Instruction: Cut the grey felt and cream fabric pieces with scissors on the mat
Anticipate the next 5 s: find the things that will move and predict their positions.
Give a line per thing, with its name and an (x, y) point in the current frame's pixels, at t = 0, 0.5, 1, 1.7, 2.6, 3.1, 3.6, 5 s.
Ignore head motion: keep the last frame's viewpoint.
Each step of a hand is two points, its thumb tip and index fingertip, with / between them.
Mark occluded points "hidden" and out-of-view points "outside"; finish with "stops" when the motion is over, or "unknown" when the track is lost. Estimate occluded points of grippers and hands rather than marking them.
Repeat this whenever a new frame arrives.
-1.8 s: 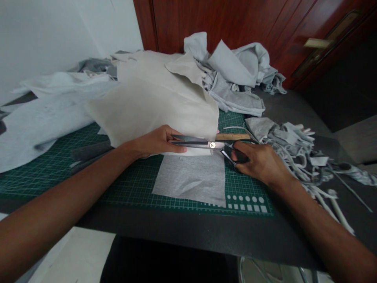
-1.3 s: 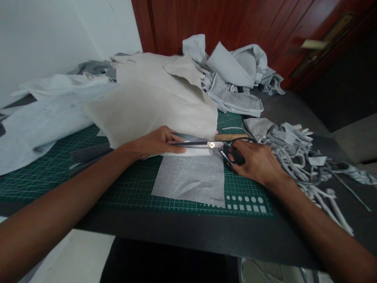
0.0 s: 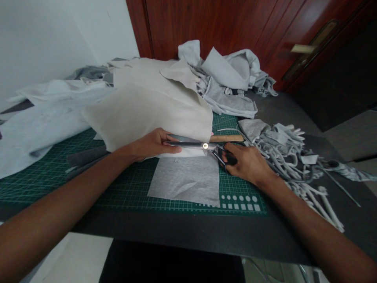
large black-handled tailor scissors: (206, 146) (208, 143) (210, 142) (211, 141) (208, 143) (208, 142) (208, 142) (211, 140)
left hand: (180, 153)/(184, 149) (172, 158)/(176, 147) (175, 145)/(177, 148) (180, 140)/(184, 139) (180, 142)/(183, 137) (180, 141)/(183, 138) (182, 141)/(182, 143) (180, 136)/(184, 130)

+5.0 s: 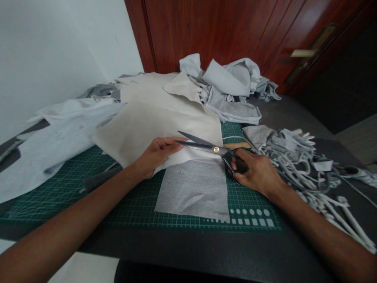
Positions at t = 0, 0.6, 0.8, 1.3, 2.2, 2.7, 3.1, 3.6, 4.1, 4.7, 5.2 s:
left hand: (185, 148)/(189, 141) (185, 147)/(186, 146) (185, 147)/(185, 147) (185, 147)/(185, 149) (187, 148)/(186, 151) (186, 148)/(189, 141) (186, 148)/(188, 144) (187, 148)/(186, 148) (186, 148)/(184, 150) (187, 148)/(185, 149) (185, 148)/(186, 142)

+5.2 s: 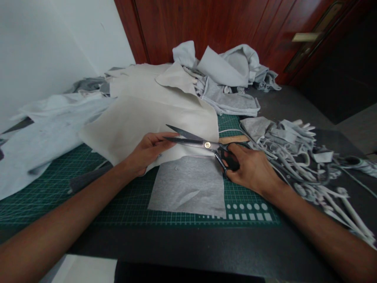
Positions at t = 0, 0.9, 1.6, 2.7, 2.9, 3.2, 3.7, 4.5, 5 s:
large black-handled tailor scissors: (207, 145) (215, 136) (233, 133) (205, 145) (205, 145) (205, 144) stops
right hand: (228, 162)/(227, 156) (228, 160)/(230, 152) (231, 159)/(237, 151) (225, 166)/(224, 162) (226, 166)/(226, 163) (231, 165)/(228, 164) (227, 164)/(227, 161) (231, 163)/(227, 163) (229, 163)/(227, 159)

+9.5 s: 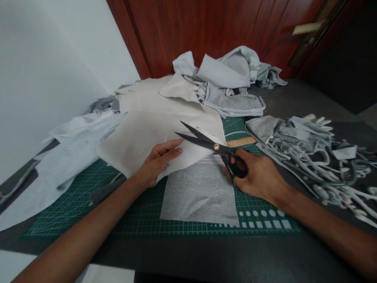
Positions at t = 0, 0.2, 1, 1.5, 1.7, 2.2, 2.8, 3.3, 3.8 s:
right hand: (235, 172)/(234, 166) (237, 171)/(235, 165) (238, 168)/(236, 164) stops

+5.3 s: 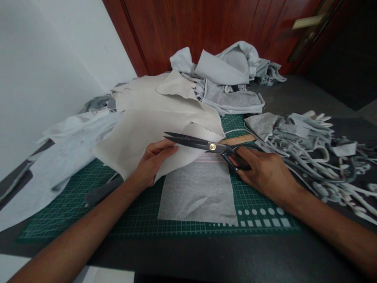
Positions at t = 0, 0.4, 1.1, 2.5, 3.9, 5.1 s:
large black-handled tailor scissors: (213, 146) (211, 148) (212, 148) (211, 151) (225, 135) (213, 148)
right hand: (241, 164)/(237, 163) (237, 166)/(236, 163) (239, 167)/(236, 161) (234, 175)/(232, 170) (229, 163)/(236, 161) (236, 167)/(235, 165)

